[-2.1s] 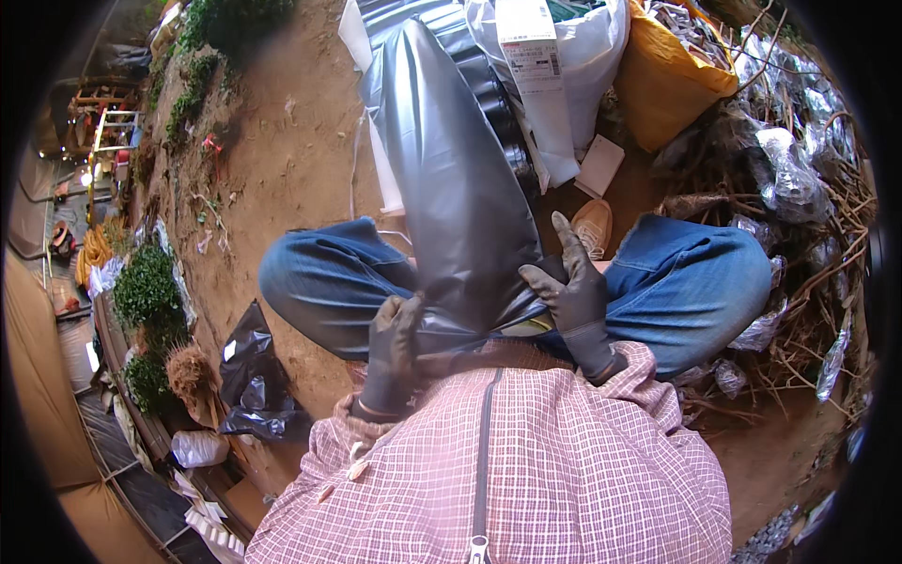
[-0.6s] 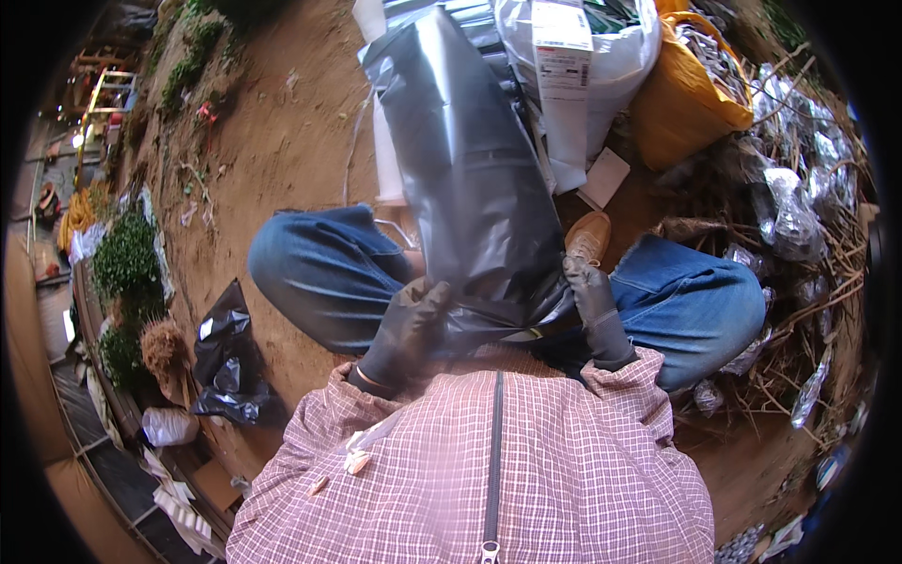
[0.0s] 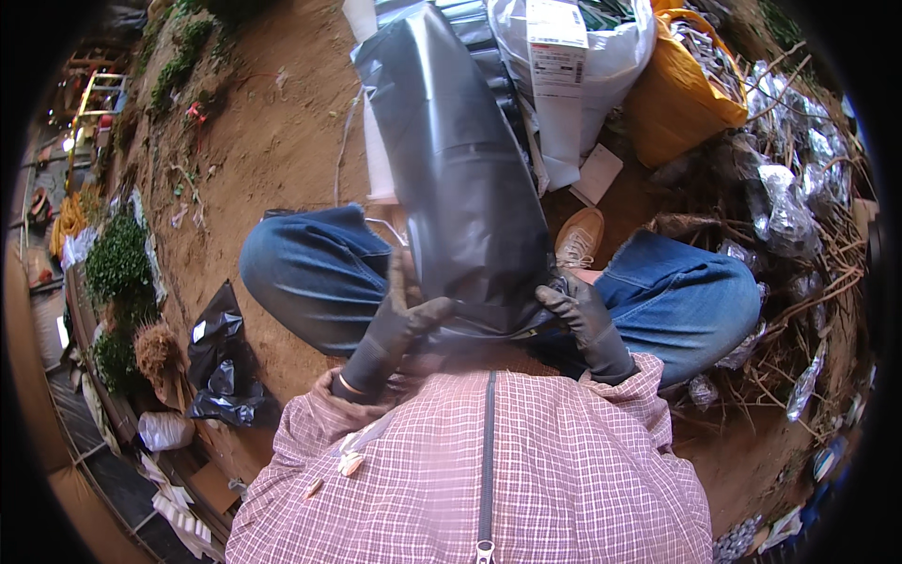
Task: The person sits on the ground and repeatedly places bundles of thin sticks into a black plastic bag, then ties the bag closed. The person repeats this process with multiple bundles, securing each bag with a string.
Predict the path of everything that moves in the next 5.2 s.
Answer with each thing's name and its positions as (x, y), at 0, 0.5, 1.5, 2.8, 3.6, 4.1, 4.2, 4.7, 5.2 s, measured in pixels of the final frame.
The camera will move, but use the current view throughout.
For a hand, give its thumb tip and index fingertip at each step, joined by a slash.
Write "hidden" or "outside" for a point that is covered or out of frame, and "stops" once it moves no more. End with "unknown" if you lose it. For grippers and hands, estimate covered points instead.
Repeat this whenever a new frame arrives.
gray-black plastic mailer bag: (457, 180) (450, 152) (431, 101) (365, 62) (324, 76) (134, 362) (172, 376) hidden hidden
white shipping label: hidden hidden (584, 95) (384, 73) (302, 34) (124, 384) (153, 391) hidden hidden
strip of white shipping labels: (557, 78) (557, 78) (562, 32) (561, 46) stops
left hand: (443, 293)/(428, 261) (509, 352)/(510, 334) (572, 123)/(574, 94) (338, 101)/(388, 74) (364, 316)/(313, 229) (226, 356)/(210, 372) (231, 365)/(220, 391) (460, 147)/(468, 128) (452, 182)/(460, 154)
right hand: (544, 284)/(537, 285) (539, 267)/(549, 268) (592, 111)/(590, 76) (375, 177)/(346, 129) (407, 133)/(420, 67) (223, 235)/(192, 184) (339, 160)/(317, 128) (683, 139)/(674, 116) (709, 80)/(719, 84)

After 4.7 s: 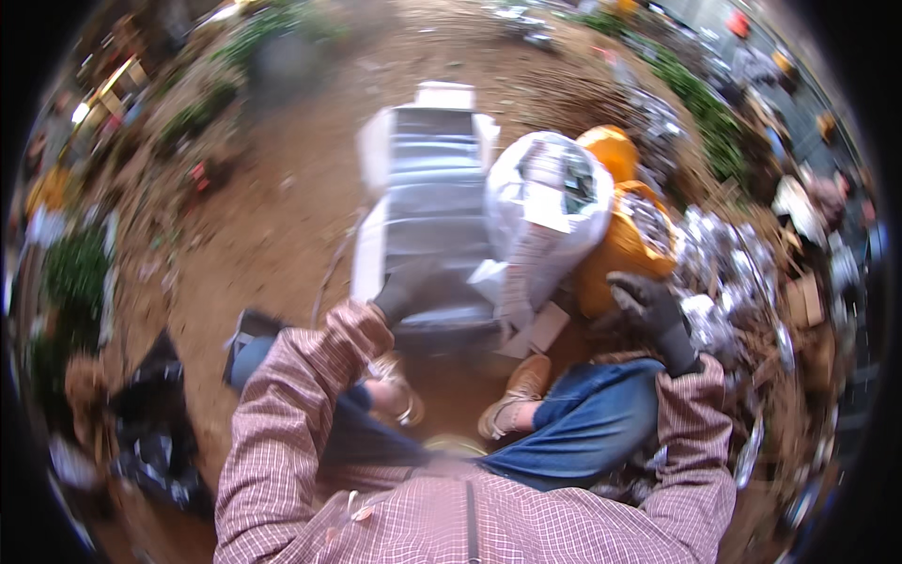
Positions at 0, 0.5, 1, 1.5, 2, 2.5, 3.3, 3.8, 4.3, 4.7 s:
gray-black plastic mailer bag: (434, 240) (431, 228) (432, 249) (426, 241) (451, 258) (458, 252) (467, 249) (472, 257) (464, 270) (486, 321)
bundle of sticks with plastic-wrapped roots: hidden hidden hidden hidden hidden hidden (617, 447) (570, 405) (518, 411) (536, 433)
left hand: (445, 298)/(453, 283) (423, 325)/(434, 302) (412, 264)/(409, 258) (403, 216)/(421, 213) (457, 311)/(467, 302) (455, 201)/(461, 203) (471, 281)/(470, 275) (498, 317)/(502, 303) (499, 320)/(508, 308) (546, 422)/(562, 412)
right hand: (620, 297)/(615, 280) (646, 239)/(654, 241) (580, 177)/(581, 172) (449, 292)/(451, 288) (446, 310)/(436, 310) (662, 439)/(667, 426) (628, 469)/(621, 457) (521, 386)/(528, 370) (580, 539)/(612, 507) (561, 483)/(555, 461)

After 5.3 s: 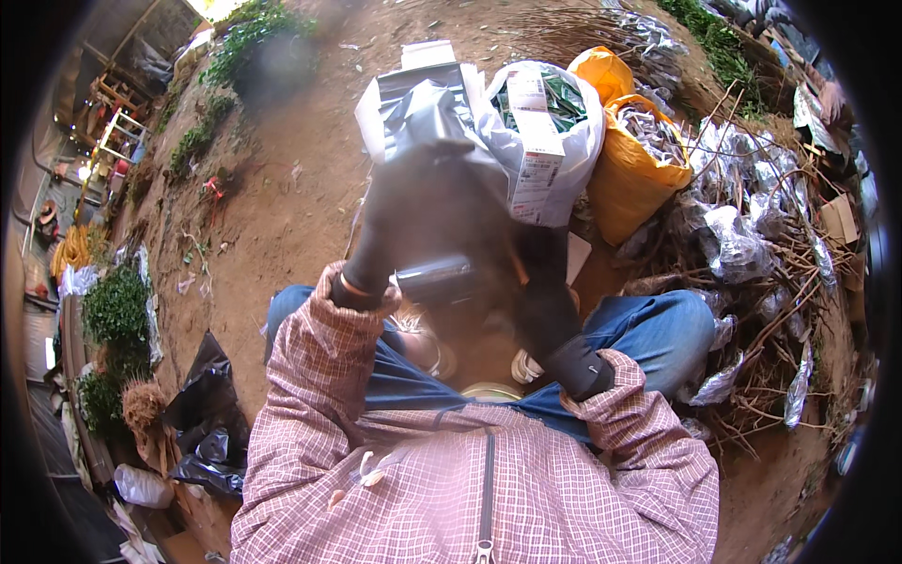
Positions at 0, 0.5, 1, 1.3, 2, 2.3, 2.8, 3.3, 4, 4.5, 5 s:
gray-black plastic mailer bag: (440, 183) (466, 207) (451, 183) (497, 188) (567, 186) (531, 161) (467, 175) (501, 158) (465, 181) (465, 226) (500, 233)
bundle of sticks with plastic-wrapped roots: (514, 261) hidden hidden hidden (646, 198) hidden hidden hidden hidden hidden hidden
yellow-handled pruning shears: hidden hidden (577, 399) (577, 394) (675, 232) (634, 238) hidden hidden hidden hidden hidden
left hand: (461, 183)/(473, 160) (491, 301)/(527, 260) (511, 274)/(517, 264) (508, 222)/(528, 200) (633, 201)/(625, 175) (623, 213)/(631, 188) (492, 221)/(528, 235) (514, 150)/(514, 60) (421, 240)/(398, 227) (510, 332)/(501, 316) (443, 274)/(444, 246)
right hand: (498, 296)/(500, 268) (720, 288)/(724, 280) (605, 396)/(610, 385) (563, 392)/(582, 382) (642, 231)/(669, 192) (625, 261)/(638, 235) (667, 325)/(682, 313) (561, 227)/(566, 210) (595, 273)/(608, 261) (511, 341)/(520, 319) (715, 339)/(739, 326)

